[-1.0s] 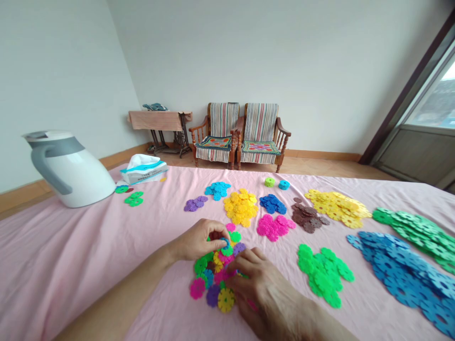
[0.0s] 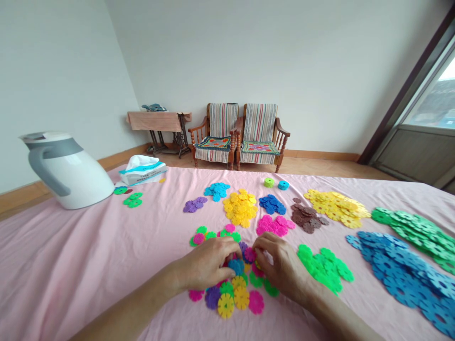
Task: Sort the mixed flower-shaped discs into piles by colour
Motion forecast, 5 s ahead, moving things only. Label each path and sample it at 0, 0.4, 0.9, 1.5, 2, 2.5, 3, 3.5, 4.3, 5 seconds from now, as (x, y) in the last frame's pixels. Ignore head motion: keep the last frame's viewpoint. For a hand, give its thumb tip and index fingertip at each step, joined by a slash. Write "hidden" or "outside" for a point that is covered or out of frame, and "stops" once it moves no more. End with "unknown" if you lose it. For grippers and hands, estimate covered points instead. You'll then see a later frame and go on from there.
light blue flower discs: (236, 266) (234, 260) (212, 190) hidden hidden hidden hidden hidden hidden hidden
light blue flower disc: hidden hidden (210, 276) (210, 276) (210, 276) (210, 276) (210, 276) (210, 276) (203, 261) (208, 235)
left hand: (232, 275)/(240, 267) (235, 265)/(233, 260) (218, 193)/(214, 191) (218, 222)/(217, 221) (199, 293)/(211, 276) (212, 271)/(219, 266) (221, 257)/(218, 255) (219, 249)/(220, 249) (198, 269)/(208, 259) (207, 238)/(207, 234)

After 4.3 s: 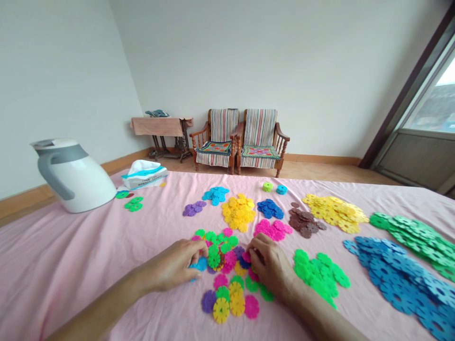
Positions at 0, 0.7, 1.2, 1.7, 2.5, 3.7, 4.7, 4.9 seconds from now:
light blue flower disc: (199, 264) (204, 238) (212, 195) hidden hidden hidden hidden hidden
purple flower disc: (239, 252) (239, 252) (239, 252) (239, 252) (237, 255) (237, 254) (190, 207) hidden
left hand: (195, 273)/(205, 263) (204, 241)/(205, 238) (215, 188)/(213, 186) (222, 228)/(226, 228) (233, 262)/(245, 258) (241, 260)/(249, 257) (191, 209)/(190, 206) (204, 236)/(202, 237)
right hand: (254, 250)/(250, 260) (253, 250)/(250, 259) (254, 250)/(249, 258) (249, 258)/(245, 257) (255, 245)/(254, 255) (255, 248)/(253, 257) stops

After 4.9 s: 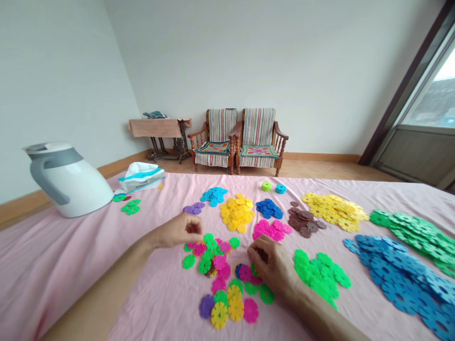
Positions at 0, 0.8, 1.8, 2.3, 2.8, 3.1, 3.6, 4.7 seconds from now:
brown flower disc: hidden (218, 253) (286, 217) (310, 217) hidden hidden hidden hidden
purple flower disc: hidden (210, 268) (210, 268) (210, 268) (211, 265) (211, 257) (193, 212) hidden
purple flower disc: (207, 306) (207, 306) (207, 306) (207, 306) (207, 306) (207, 306) (207, 306) (211, 271)
left hand: (201, 239)/(199, 239) (214, 260)/(218, 255) (212, 238)/(213, 241) (203, 272)/(206, 266) (211, 277)/(209, 268) (204, 254)/(202, 264) (197, 223)/(196, 225) (208, 278)/(217, 275)
right hand: (254, 251)/(252, 261) (254, 251)/(253, 262) (289, 219)/(287, 220) (316, 214)/(313, 213) (303, 217)/(298, 215) (299, 219)/(294, 217) (281, 226)/(277, 225) (252, 251)/(245, 253)

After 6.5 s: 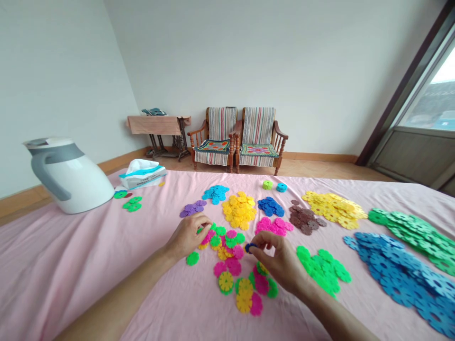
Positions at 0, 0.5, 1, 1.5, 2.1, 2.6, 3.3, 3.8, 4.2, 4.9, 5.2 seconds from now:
dark blue flower disc: (251, 247) (246, 263) (274, 213) hidden hidden hidden hidden hidden hidden hidden hidden
yellow flower disc: (262, 268) (262, 268) (262, 268) (262, 268) (270, 264) (255, 255) (235, 229) hidden hidden hidden hidden
green flower disc: (240, 239) (240, 239) (240, 239) (240, 239) (240, 239) (240, 239) (240, 239) (240, 239) (241, 238) (238, 229) (234, 223)
left hand: (210, 226)/(214, 228) (211, 227)/(213, 231) (212, 230)/(217, 227) (213, 230)/(218, 228) (231, 247)/(236, 232) (233, 256)/(239, 250) (230, 228)/(230, 233) (232, 215)/(233, 216) (238, 243)/(244, 238) (236, 225)/(234, 232) (233, 218)/(229, 226)
right hand: (252, 250)/(252, 254) (251, 264)/(240, 264) (276, 211)/(277, 214) (269, 255)/(264, 254) (275, 266)/(272, 266) (260, 254)/(254, 251) (256, 241)/(257, 248) (257, 244)/(256, 249) (257, 244)/(256, 249) (260, 243)/(261, 250) (261, 245)/(261, 251)

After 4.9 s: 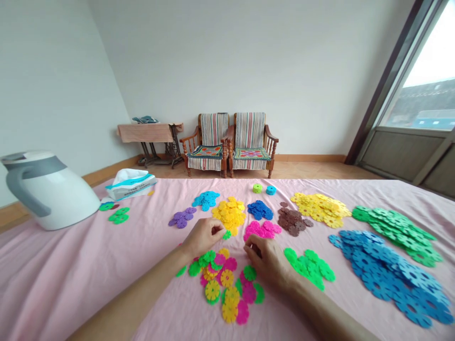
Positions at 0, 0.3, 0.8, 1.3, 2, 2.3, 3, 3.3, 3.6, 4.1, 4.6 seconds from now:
green flower disc: (227, 235) (223, 230) (220, 218) (219, 219) (230, 229) (236, 234) (272, 231) hidden hidden hidden hidden
green flower disc: hidden hidden hidden hidden hidden hidden hidden hidden hidden (204, 247) (229, 258)
left hand: (224, 231)/(222, 239) (220, 225)/(217, 233) (220, 232)/(220, 235) (219, 225)/(223, 220) (215, 219)/(220, 219) (233, 230)/(234, 233) (213, 241)/(213, 244) (206, 235)/(206, 238) (202, 259)/(204, 254) (204, 245)/(207, 249) (225, 255)/(228, 258)
right hand: (248, 249)/(248, 255) (248, 250)/(248, 256) (248, 251)/(247, 256) (247, 252)/(247, 258) (247, 251)/(247, 258) (245, 243)/(245, 240) (277, 230)/(278, 231) (296, 242)/(296, 245) (273, 241)/(277, 249) (261, 247)/(261, 254) (236, 263)/(234, 260)

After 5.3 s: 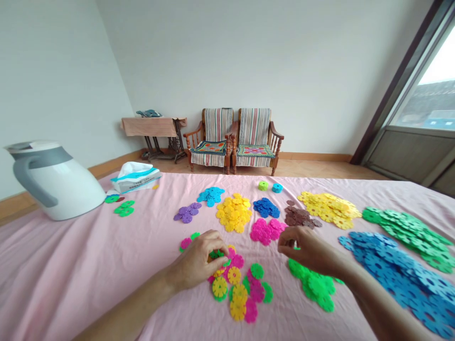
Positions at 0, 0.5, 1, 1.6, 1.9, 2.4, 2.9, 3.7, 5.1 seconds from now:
green flower disc: (257, 271) (259, 273) (295, 252) hidden hidden hidden hidden hidden hidden
green flower disc: hidden hidden (218, 253) (222, 251) (229, 251) (249, 248) hidden hidden hidden
pink flower disc: hidden hidden (252, 272) (252, 272) (252, 272) (252, 272) (252, 272) (252, 272) (264, 235)
left hand: (226, 259)/(229, 262) (220, 254)/(221, 259) (220, 259)/(225, 256) (220, 249)/(228, 249) (227, 252)/(228, 253) (232, 265)/(232, 263) (237, 280)/(240, 272) stops
right hand: (285, 251)/(282, 259) (269, 272)/(262, 273) (296, 250)/(289, 257) (282, 244)/(283, 253) (256, 259)/(251, 255) (257, 251)/(253, 253) (287, 240)/(286, 247) unknown

